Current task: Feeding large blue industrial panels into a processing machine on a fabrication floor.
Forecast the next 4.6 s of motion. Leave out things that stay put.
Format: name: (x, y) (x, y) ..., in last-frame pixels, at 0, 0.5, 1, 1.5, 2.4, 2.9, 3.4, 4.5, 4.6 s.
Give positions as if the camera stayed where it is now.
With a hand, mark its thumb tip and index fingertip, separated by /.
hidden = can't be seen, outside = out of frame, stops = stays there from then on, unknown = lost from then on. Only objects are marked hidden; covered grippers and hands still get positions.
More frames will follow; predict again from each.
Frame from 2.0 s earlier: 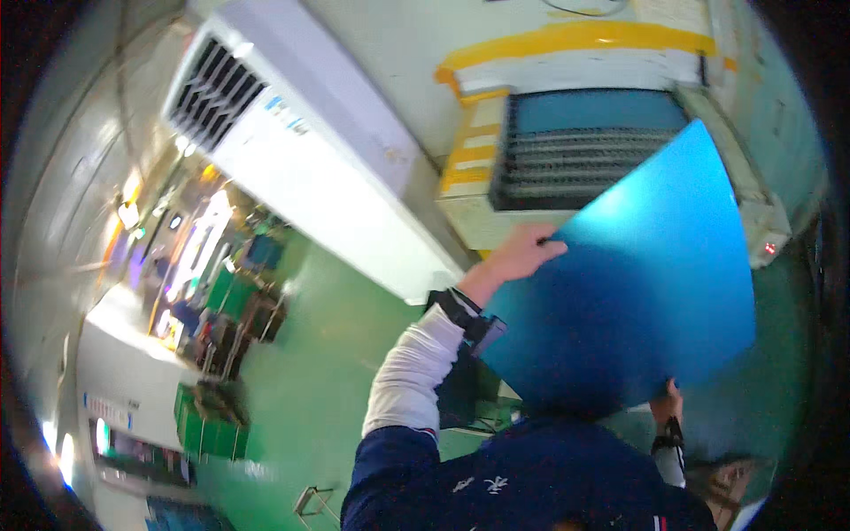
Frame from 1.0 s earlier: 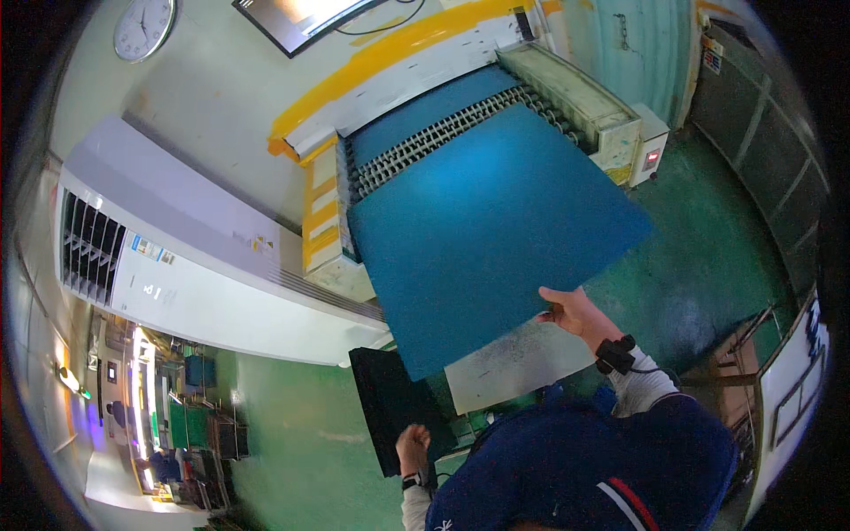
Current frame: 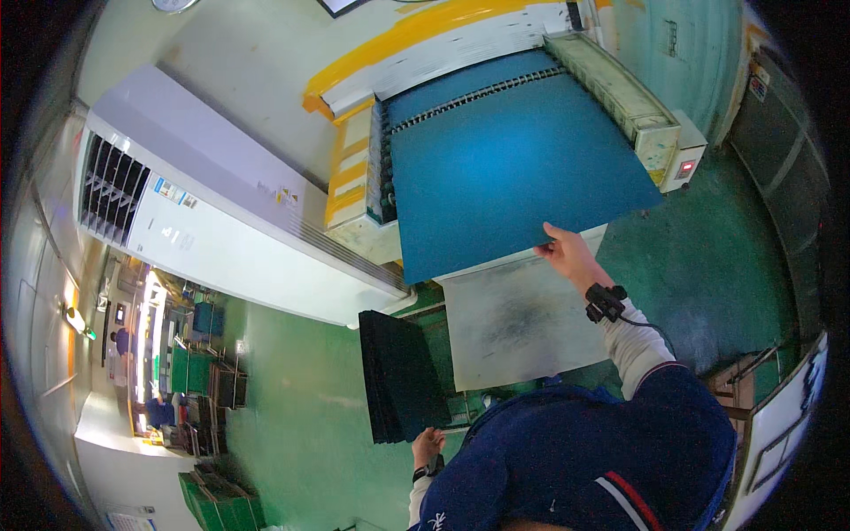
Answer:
large blue panel: (515, 173) (512, 162) (508, 158) (509, 154) (503, 147) (503, 142) (499, 142) (462, 139) (462, 139)
left hand: (432, 429)/(433, 429) (434, 436)/(438, 437) (440, 442)/(444, 441) (441, 441)/(444, 440) (446, 439)/(449, 436) (447, 438)/(449, 436) (443, 437)/(447, 436) (411, 414)/(411, 414) (412, 414)/(411, 413)
right hand: (547, 224)/(545, 226) (544, 214)/(543, 218) (542, 209)/(541, 212) (540, 203)/(540, 208) (534, 193)/(532, 197) (532, 188)/(531, 192) (531, 184)/(531, 189) (541, 329)/(543, 332) (542, 331)/(546, 334)

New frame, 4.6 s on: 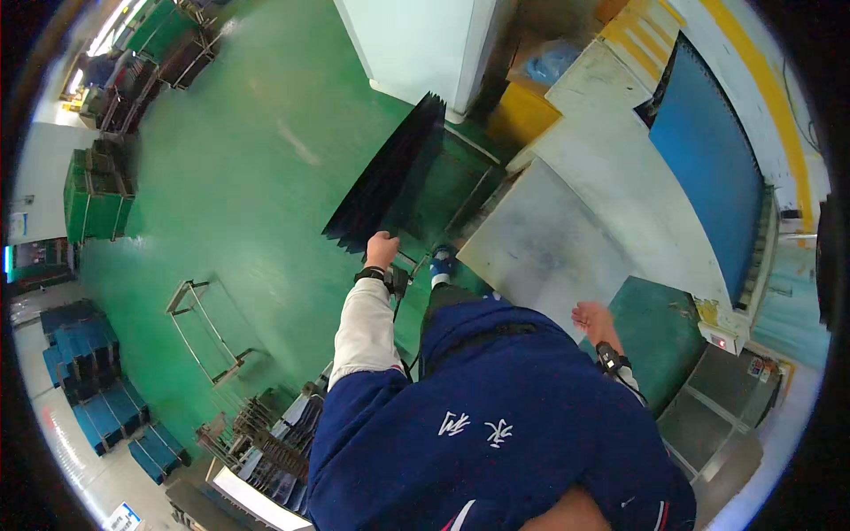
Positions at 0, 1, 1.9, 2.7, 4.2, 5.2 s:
large blue panel: hidden hidden (413, 174) (419, 169) (393, 183) (575, 272)
left hand: (395, 240)/(390, 236) (410, 232)/(394, 217) (410, 226)/(399, 222) (403, 220)/(401, 219) (337, 207)/(326, 210) (437, 287)/(423, 275)
right hand: (585, 303)/(580, 305) (590, 315)/(586, 315) (587, 317)/(582, 319) (559, 330)/(557, 336) (521, 263)/(514, 265) (546, 296)/(534, 291)

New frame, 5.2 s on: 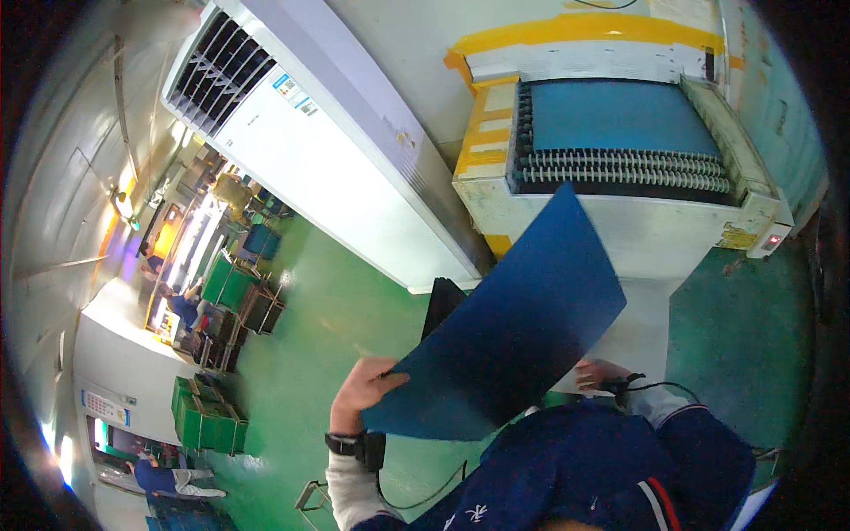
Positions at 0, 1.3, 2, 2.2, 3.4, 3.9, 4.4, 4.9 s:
large blue panel: (507, 332) (649, 272) (647, 239) (641, 229) (625, 210) (621, 204) (631, 212) (633, 203)
left hand: (406, 379)/(397, 376) (626, 210)/(631, 189) (504, 299)/(497, 285) (484, 323)/(486, 321) (484, 397)/(485, 399) (481, 399)/(481, 402) (475, 400)/(480, 402) (472, 398)/(475, 400)
right hand: (587, 367)/(576, 370) (658, 373)/(652, 373) (673, 327)/(669, 330) (664, 317)/(660, 320) (669, 292)/(666, 297) (668, 285)/(664, 290) (656, 287)/(652, 292) (652, 271)/(651, 276)

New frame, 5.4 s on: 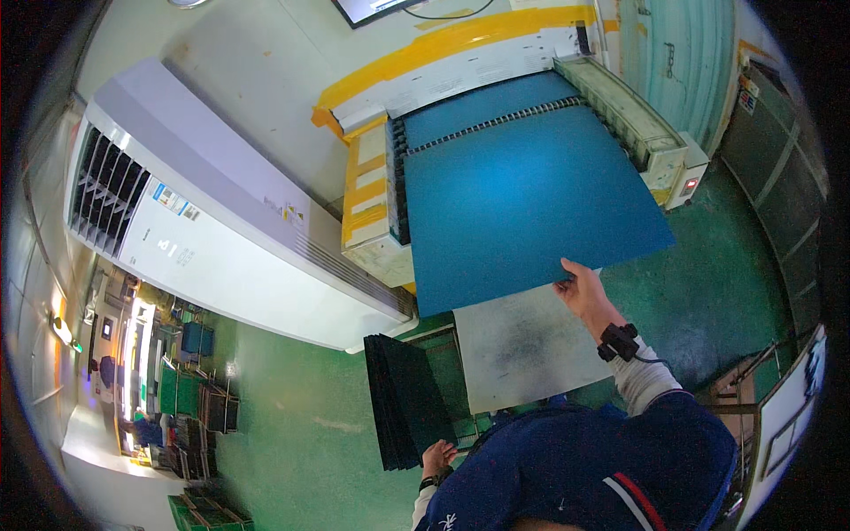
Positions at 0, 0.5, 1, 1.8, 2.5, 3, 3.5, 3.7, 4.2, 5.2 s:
large blue panel: (527, 206) (528, 201) (525, 195) (524, 186) (522, 179) (520, 176) (519, 171) (519, 169) (518, 166) (486, 155)
right hand: (565, 261)/(565, 265) (562, 253)/(563, 260) (560, 246)/(561, 252) (557, 237)/(558, 244) (540, 239)/(540, 248) (537, 235)/(537, 242) (536, 229)/(536, 236) (536, 226)/(538, 233) (539, 222)/(540, 229) (526, 277)/(523, 285)

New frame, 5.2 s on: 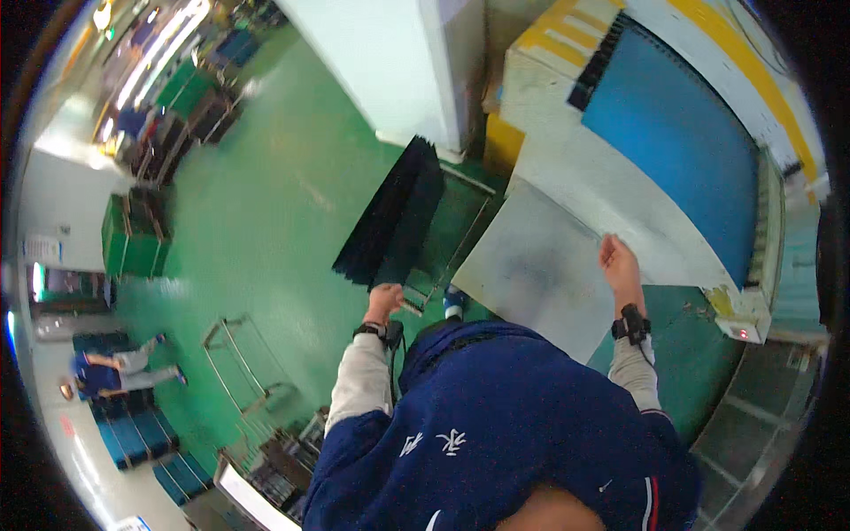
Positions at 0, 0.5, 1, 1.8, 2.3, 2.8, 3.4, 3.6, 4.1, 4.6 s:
large blue panel: hidden hidden hidden hidden (416, 202) (417, 206) (399, 198) (387, 200) (393, 221) (540, 214)
left hand: (399, 288)/(400, 291) (396, 281)/(398, 284) (397, 271)/(393, 266) (404, 250)/(396, 244) (409, 245)/(405, 244) (406, 244)/(405, 245) (368, 229)/(367, 228) (340, 224)/(334, 225) (277, 273)/(271, 280) (424, 206)/(417, 202)
right hand: (618, 237)/(609, 239) (574, 304)/(570, 306) (560, 338)/(563, 343) (547, 340)/(547, 347) (535, 333)/(534, 341) (536, 351)/(534, 358) (532, 315)/(529, 318) (526, 292)/(525, 297) (501, 286)/(499, 290) (536, 317)/(530, 305)

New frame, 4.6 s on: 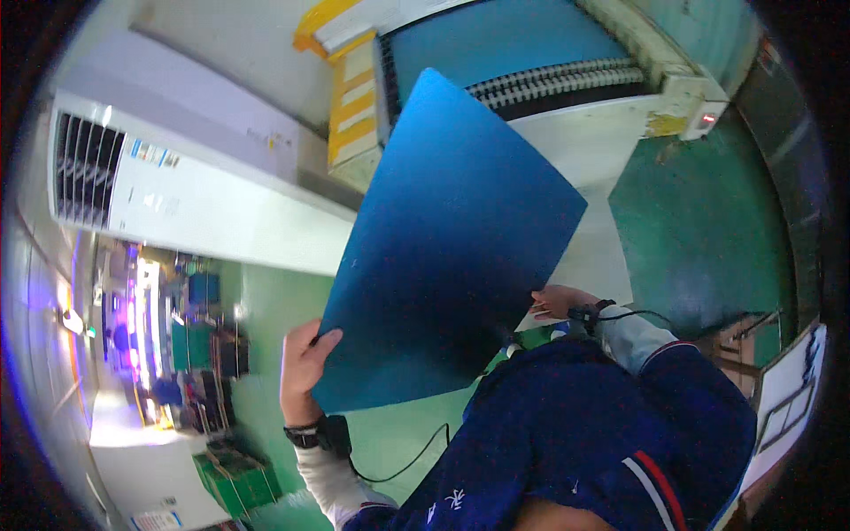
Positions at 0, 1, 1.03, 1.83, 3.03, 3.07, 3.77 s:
large blue panel: (445, 252) (571, 185) (571, 185) (561, 168) (555, 149) (555, 149) (556, 142)
left hand: (341, 333)/(338, 333) (505, 119)/(500, 96) (505, 120)/(501, 96) (397, 248)/(395, 242) (437, 346)/(441, 347) (437, 346)/(441, 348) (438, 356)/(443, 356)
right hand: (537, 309)/(527, 305) (604, 299)/(597, 306) (604, 298)/(597, 305) (609, 260)/(597, 262) (601, 227)/(596, 232) (601, 227)/(597, 232) (600, 213)/(598, 221)

